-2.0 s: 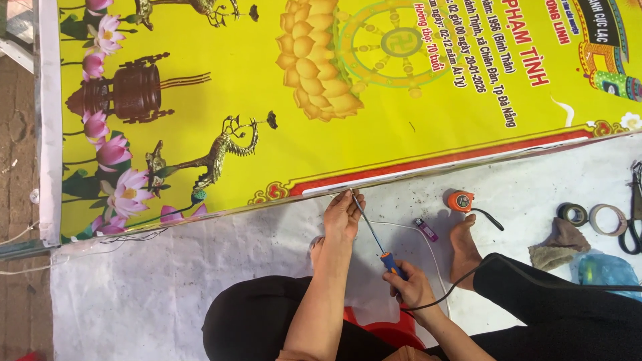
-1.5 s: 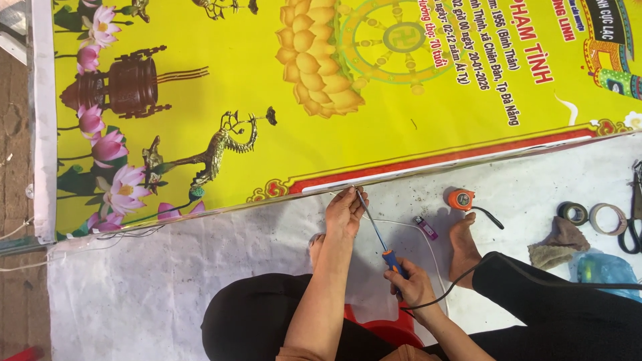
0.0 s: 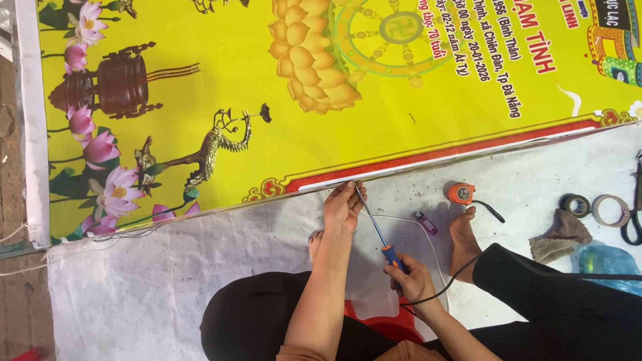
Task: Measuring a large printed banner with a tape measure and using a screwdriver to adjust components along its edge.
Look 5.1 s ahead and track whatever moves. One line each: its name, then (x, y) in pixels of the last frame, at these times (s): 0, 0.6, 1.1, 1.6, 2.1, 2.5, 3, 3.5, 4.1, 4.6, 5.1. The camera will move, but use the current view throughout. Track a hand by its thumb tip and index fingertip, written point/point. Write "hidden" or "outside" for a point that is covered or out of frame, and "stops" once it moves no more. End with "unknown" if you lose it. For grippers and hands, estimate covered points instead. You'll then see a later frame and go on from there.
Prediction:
blue and orange screwdriver: (382, 239) (380, 235) (374, 239) (372, 241) (363, 245) (361, 247) (352, 251) (356, 251) (356, 243) stops
left hand: (349, 184)/(350, 183) (347, 184)/(353, 183) (344, 184)/(353, 183) (350, 268)/(335, 261) (315, 267)/(304, 252) (331, 254)/(328, 249) (349, 240)/(359, 242) (354, 244)/(367, 242) (370, 251)/(369, 241) (366, 246)/(366, 234) (362, 246)/(365, 230)
right hand: (387, 270)/(385, 264) (387, 266)/(385, 258) (378, 278)/(387, 248) (381, 277)/(378, 254) (371, 275)/(370, 258) (361, 271)/(364, 262) (359, 272)/(358, 271) (362, 276)/(356, 273) (350, 281)/(364, 261) (354, 277)/(363, 257) (360, 277)/(366, 253)

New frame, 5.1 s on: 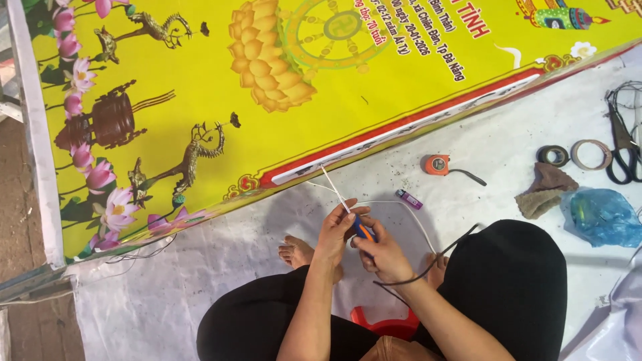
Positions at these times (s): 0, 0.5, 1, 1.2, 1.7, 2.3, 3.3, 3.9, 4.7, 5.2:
blue and orange screwdriver: (350, 212) (346, 213) (344, 215) (342, 214) (341, 217) (344, 216) (342, 214) (344, 214) (343, 213) (372, 203)
left hand: (353, 215)/(355, 202) (350, 216)/(352, 203) (347, 215)/(351, 205) (344, 213)/(349, 204) (340, 211)/(346, 202) (349, 218)/(347, 202) (347, 217)/(340, 200) (348, 217)/(339, 201) (351, 220)/(341, 203) (352, 352)/(357, 353)
right hand: (356, 242)/(359, 221) (352, 242)/(361, 215) (349, 249)/(352, 220) (348, 245)/(352, 220) (348, 248)/(353, 219) (348, 254)/(357, 222) (353, 242)/(356, 217) (350, 244)/(354, 219) (350, 247)/(352, 215) (378, 231)/(377, 206)

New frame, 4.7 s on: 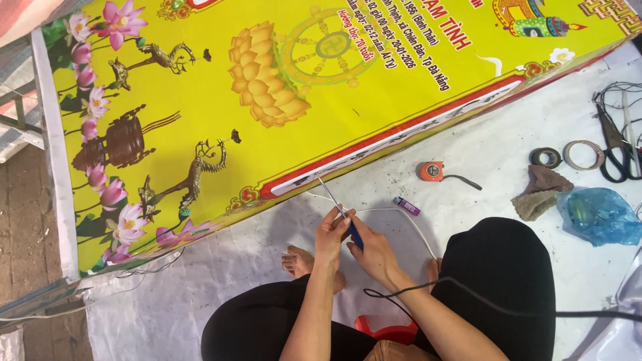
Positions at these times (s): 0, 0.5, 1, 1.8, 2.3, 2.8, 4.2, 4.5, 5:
blue and orange screwdriver: (344, 215) (369, 202) (525, 137) (493, 203) (487, 207) stops
left hand: (350, 220)/(341, 204) (351, 345)/(356, 346) outside (349, 218)/(355, 218) (367, 180)/(369, 187) (362, 180)/(366, 183) (355, 180)/(359, 179) (351, 178)/(354, 176) (359, 166)/(363, 163)
right hand: (349, 246)/(350, 215) (373, 228)/(373, 204) (529, 177)/(538, 142) (493, 215)/(502, 202) (426, 153)/(420, 162) (420, 154)/(415, 159) (428, 151)/(425, 155) (421, 159)/(416, 161) (452, 143)/(455, 141)

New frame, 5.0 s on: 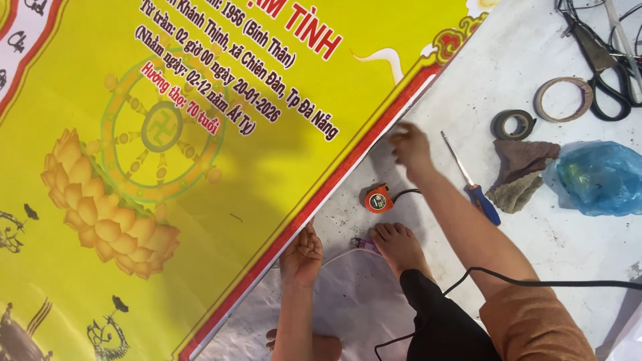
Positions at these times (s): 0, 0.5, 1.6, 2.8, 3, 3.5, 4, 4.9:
brown rag: (521, 173) (521, 173) (521, 173) (521, 173) (521, 173) (521, 173) (515, 214) (520, 205)
left hand: (293, 231)/(296, 225) (292, 231)/(299, 223) (299, 232)/(302, 229) (293, 234)/(295, 232) (296, 234)/(296, 229) (305, 221)/(307, 214) (312, 227)/(316, 216) (329, 211)/(306, 190)
right hand: (393, 139)/(398, 126) (404, 120)/(403, 116) (369, 177)/(365, 170) (322, 208)/(326, 203) (322, 208)/(324, 204) (369, 187)/(363, 179) (511, 175)/(515, 175) (424, 110)/(415, 103)

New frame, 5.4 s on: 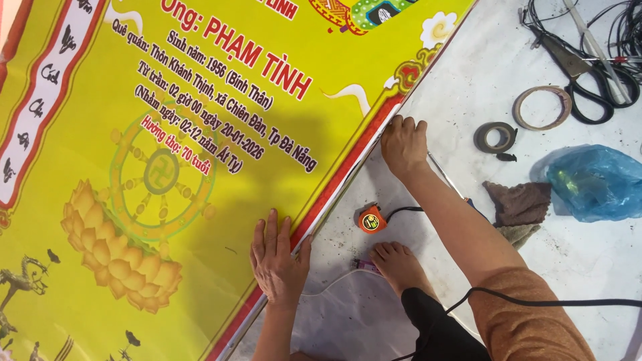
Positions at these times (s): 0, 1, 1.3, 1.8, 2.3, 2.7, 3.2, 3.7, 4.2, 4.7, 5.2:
orange tape measure: (371, 220) (371, 220) (371, 220) (371, 220) (371, 220) (371, 221) (379, 237) (372, 253) (382, 239) (383, 263) (384, 278)
left hand: (307, 236)/(285, 219) (304, 239)/(290, 215) (306, 242)/(288, 220) (306, 243)/(288, 221) (292, 256)/(301, 247) (288, 251)/(298, 245) (349, 268)/(347, 246) (365, 280)/(351, 251) (364, 276)/(357, 263) (352, 282)/(357, 267) (354, 292)/(353, 281)
right hand: (391, 135)/(397, 132) (405, 196)/(397, 188) (332, 208)/(329, 203) (330, 211)/(338, 207) (334, 214)/(336, 206) (367, 238)/(351, 207) (380, 263)/(366, 225) (366, 281)/(356, 237) (394, 229)/(372, 230) (394, 288)/(367, 250) (391, 311)/(366, 273)

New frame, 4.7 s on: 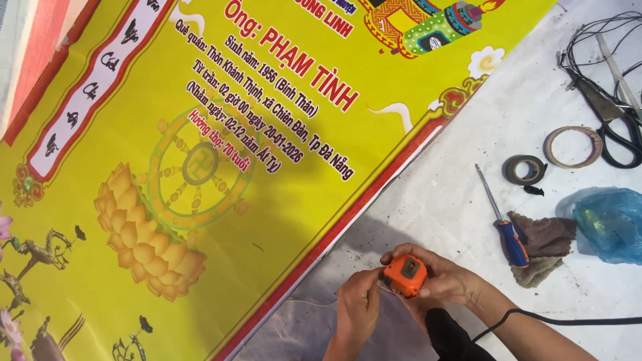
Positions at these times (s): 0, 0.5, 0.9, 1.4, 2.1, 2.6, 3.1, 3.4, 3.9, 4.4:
orange tape measure: (404, 275) (406, 290) (400, 298) (392, 285) (392, 265) (425, 262) (432, 257) (412, 240) (359, 238) (382, 236)
left hand: (378, 285)/(384, 270) (380, 294)/(381, 283) (377, 306)/(378, 291) (374, 291)/(371, 283) (318, 258)/(311, 242) (314, 300)/(309, 291) (336, 269)/(339, 263) (347, 237)/(353, 232) (356, 236)/(361, 228) (354, 235)/(358, 227)
right hand: (420, 294)/(395, 256) (416, 316)/(392, 277) (416, 318)/(388, 282) (391, 297)/(377, 270) (389, 285)/(374, 253) (420, 278)/(409, 259) (436, 271)/(415, 246) (411, 256)/(398, 236) (352, 249)/(342, 236) (374, 250)/(371, 249)

